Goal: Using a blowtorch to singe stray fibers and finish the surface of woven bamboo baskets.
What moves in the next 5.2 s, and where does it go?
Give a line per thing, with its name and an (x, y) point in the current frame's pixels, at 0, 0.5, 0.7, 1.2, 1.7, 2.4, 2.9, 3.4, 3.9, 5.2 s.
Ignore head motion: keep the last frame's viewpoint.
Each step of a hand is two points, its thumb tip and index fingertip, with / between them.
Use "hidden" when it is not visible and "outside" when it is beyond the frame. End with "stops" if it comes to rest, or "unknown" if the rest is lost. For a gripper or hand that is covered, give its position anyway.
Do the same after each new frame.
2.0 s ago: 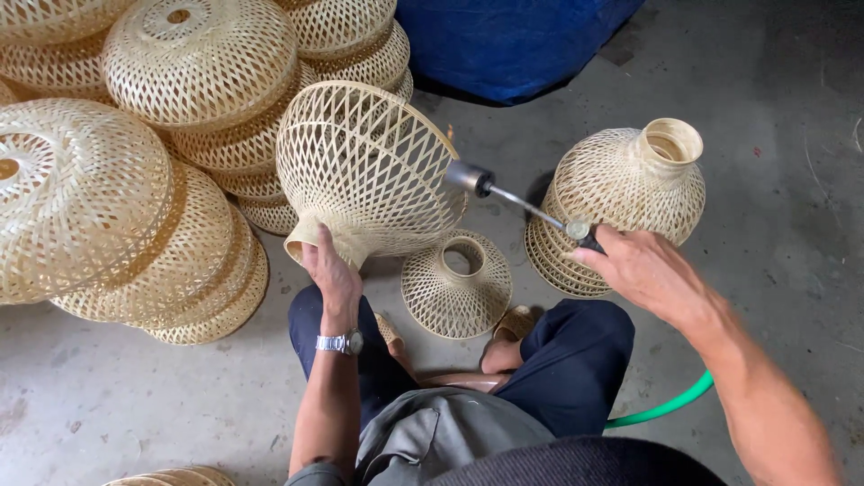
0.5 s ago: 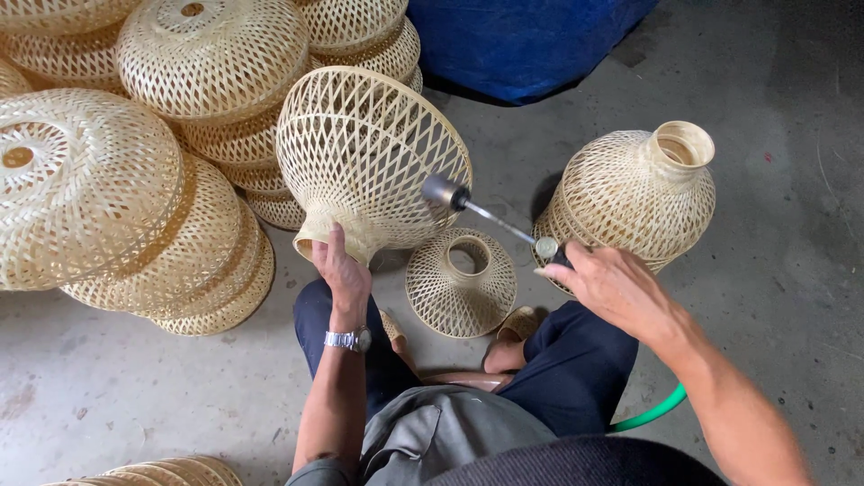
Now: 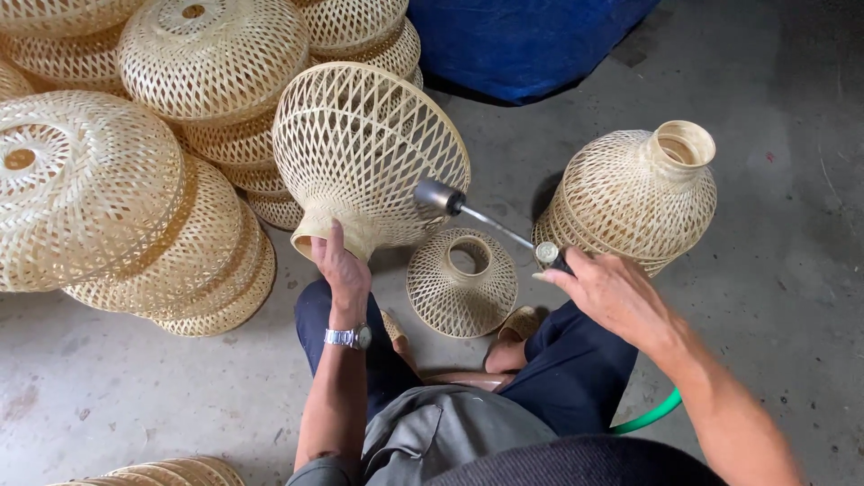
funnel-shaped woven bamboo basket: (367, 159) (363, 164) (364, 164) (367, 162) (359, 164) (326, 140) (322, 132) (420, 195) (446, 204) (329, 141)
blowtorch with green hose: (510, 234) (522, 222) (517, 222) (531, 228) (510, 227) (504, 250) (530, 223) (493, 152) (485, 139) (498, 230)
left hand: (332, 223)/(325, 203) (334, 226)/(326, 206) (326, 224)/(325, 205) (307, 226)/(317, 207) (319, 226)/(317, 206) (332, 222)/(308, 206) (301, 206)/(291, 185) (356, 227)/(369, 213) (380, 238)/(392, 226) (309, 206)/(306, 190)
right hand: (547, 280)/(570, 273) (554, 267)/(581, 266) (550, 272)/(579, 269) (562, 267)/(592, 266) (544, 276)/(567, 271) (546, 289)/(556, 277) (554, 280)/(561, 262) (506, 233)/(522, 227) (490, 218)/(507, 211) (521, 284)/(539, 283)

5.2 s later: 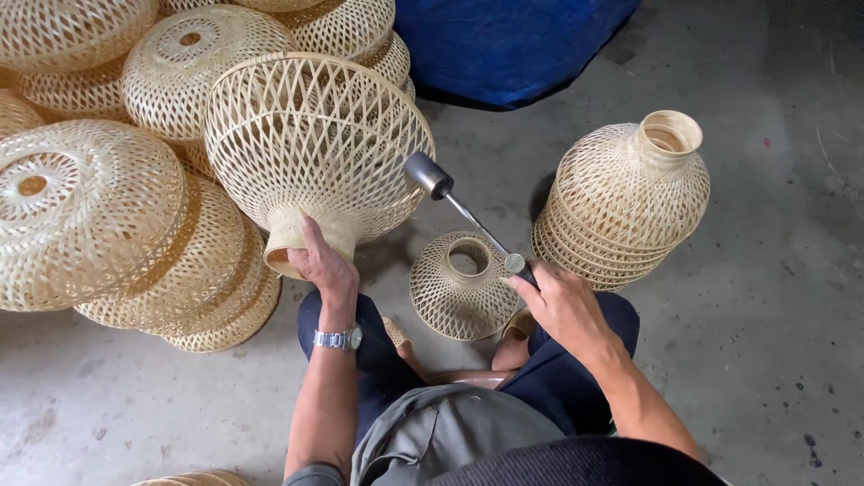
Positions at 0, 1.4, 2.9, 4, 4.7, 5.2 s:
funnel-shaped woven bamboo basket: (319, 158) (350, 141) (339, 143) (330, 159) (330, 154) (334, 153)
blowtorch with green hose: (486, 232) (481, 208) (488, 234) (489, 227) (474, 255) (497, 232)
left hand: (303, 221)/(300, 207) (275, 195)/(292, 170) (290, 210)/(290, 191) (284, 222)/(288, 204) (300, 220)/(296, 200) (294, 223)/(292, 201)
right hand: (513, 284)/(531, 282) (516, 266)/(523, 256) (521, 277)/(534, 272) (510, 280)/(516, 281) (504, 298)/(513, 295) (516, 287)/(519, 278)

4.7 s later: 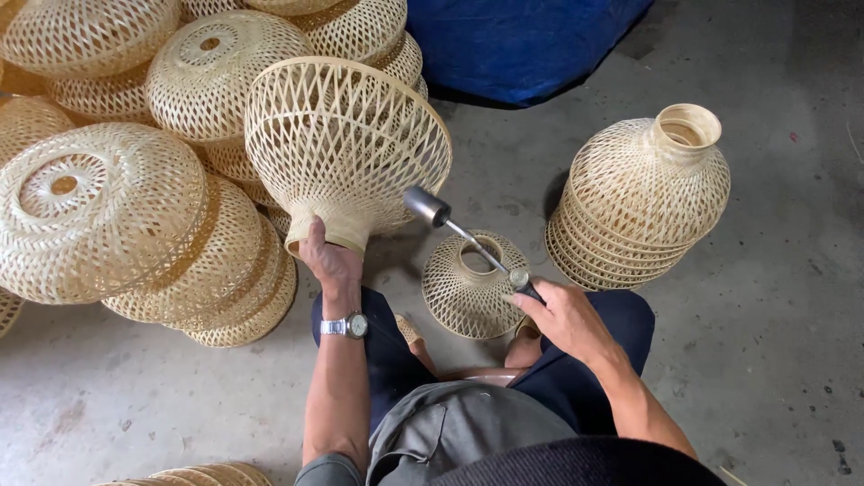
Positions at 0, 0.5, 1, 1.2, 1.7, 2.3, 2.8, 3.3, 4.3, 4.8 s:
funnel-shaped woven bamboo basket: (344, 154) (348, 153) (351, 152) (349, 154) (352, 152) (344, 142) (351, 142) (341, 139) (336, 128) (335, 133)
blowtorch with green hose: (486, 252) (510, 229) (460, 257) (463, 259) (506, 228) (502, 240) (497, 234) (476, 248) (496, 226) (529, 201)
left hand: (315, 219)/(312, 199) (309, 221)/(308, 200) (313, 217)/(314, 197) (303, 222)/(307, 199) (305, 222)/(306, 203) (308, 212)/(297, 190) (318, 212)/(310, 193) (331, 211)/(326, 193) (357, 220)/(355, 209) (353, 235)/(353, 232)
right hand: (517, 296)/(526, 293) (529, 285)/(531, 276) (501, 306)/(504, 297) (501, 307)/(513, 298) (535, 280)/(549, 280) (534, 290)/(547, 287) (523, 286)/(529, 280) (518, 299)/(522, 294) (526, 286)/(535, 278) (555, 259)/(569, 262)

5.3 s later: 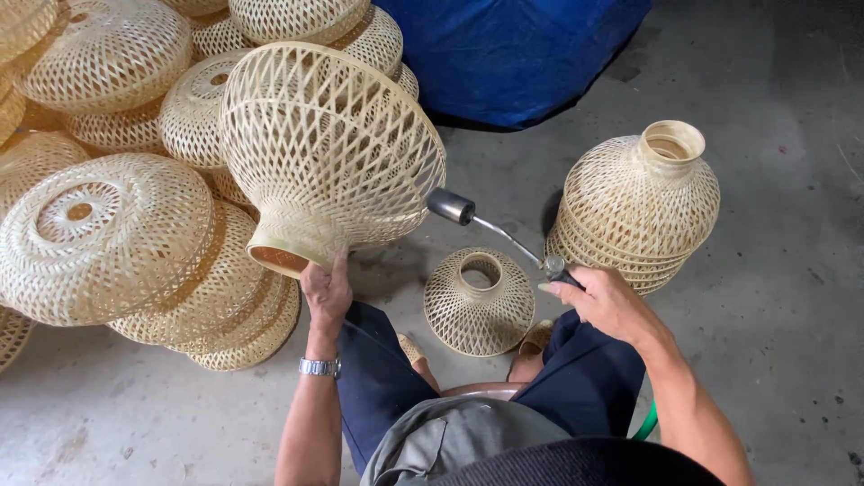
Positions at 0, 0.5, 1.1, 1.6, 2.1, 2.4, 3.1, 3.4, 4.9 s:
funnel-shaped woven bamboo basket: (328, 151) (342, 166) (337, 163) (340, 154) (329, 161) (330, 161) (358, 163) (394, 171) (392, 176)
blowtorch with green hose: (516, 243) (530, 234) (511, 229) (481, 252) (502, 237) (497, 249) (577, 193) (613, 185) (511, 277)
left hand: (342, 249)/(340, 240) (304, 241)/(296, 220) (309, 240)/(297, 217) (329, 240)/(318, 220) (317, 243)/(301, 220) (319, 245)/(306, 223) (330, 254)/(321, 231) (345, 266)/(345, 243) (357, 254)/(351, 231)
right hand: (554, 286)/(552, 285) (568, 286)/(569, 295) (546, 282)/(544, 277) (523, 303)/(526, 291) (536, 285)/(539, 275) (535, 293)/(542, 288) (591, 266)/(592, 269) (624, 268)/(619, 270) (559, 324)/(562, 304)

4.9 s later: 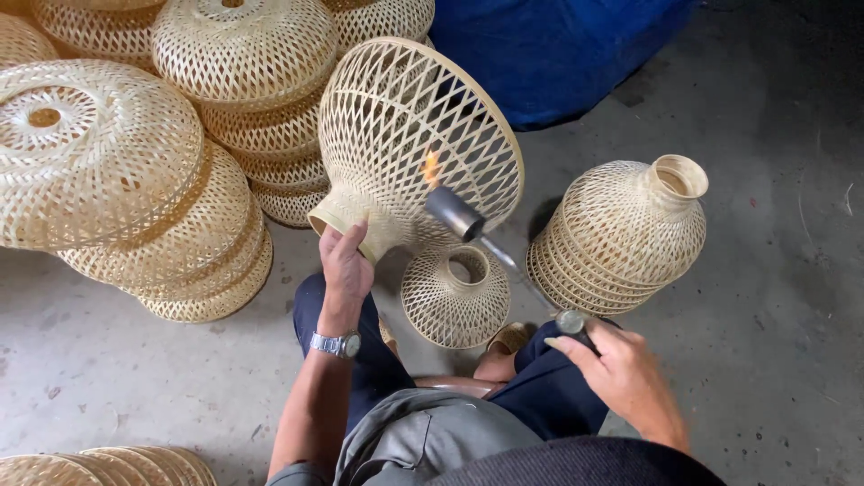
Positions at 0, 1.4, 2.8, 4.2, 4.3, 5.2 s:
funnel-shaped woven bamboo basket: (414, 149) (355, 114) (361, 122) (382, 127) (384, 128) (444, 164)
blowtorch with green hose: (524, 281) (485, 249) (537, 210) (542, 157) (527, 150) (633, 122)
left hand: (360, 222)/(356, 196) (376, 227)/(371, 209) (372, 254)/(375, 226) (364, 246)/(366, 219) (366, 244)/(364, 225) (384, 269)/(394, 244)
right hand: (564, 337)/(569, 317) (527, 309)/(533, 291) (573, 270)/(579, 253) (583, 215)/(598, 206) (571, 205)/(593, 201) (619, 187)/(624, 192)

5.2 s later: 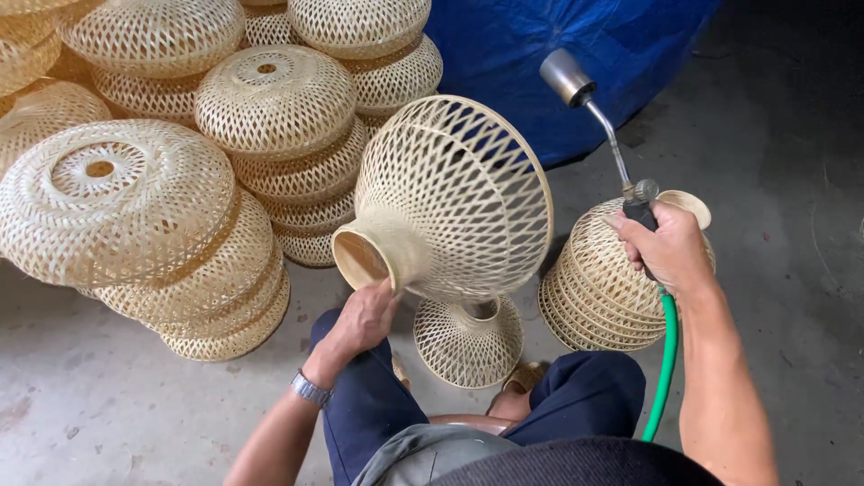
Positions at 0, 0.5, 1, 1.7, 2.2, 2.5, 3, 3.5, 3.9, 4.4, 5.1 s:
funnel-shaped woven bamboo basket: (448, 203) (418, 232) (410, 247) (440, 253) (489, 271) (484, 266) (481, 262) (479, 264) (447, 261) (425, 240) (394, 199)
blowtorch with green hose: (620, 162) (597, 215) (578, 217) (601, 190) (596, 187) (587, 194) (459, 272) (514, 234) (525, 232) (557, 255) (555, 294)
left hand: (392, 302)/(402, 278) (339, 276)/(357, 259) (358, 295)/(369, 290) (396, 279)/(407, 271) (381, 304)/(398, 290) (393, 309)/(382, 283) (391, 307)/(373, 278) (389, 312)/(372, 278) (382, 305)/(360, 262) (363, 300)/(335, 261) (338, 281)/(306, 251)
right hand: (611, 220)/(617, 225) (590, 255)/(593, 265) (571, 262)/(572, 273) (585, 256)/(594, 260) (596, 243)/(613, 248) (586, 250)/(604, 257) (495, 309)/(503, 298) (533, 286)/(546, 290) (546, 282)/(564, 291) (571, 303)/(589, 312) (573, 339)/(587, 342)

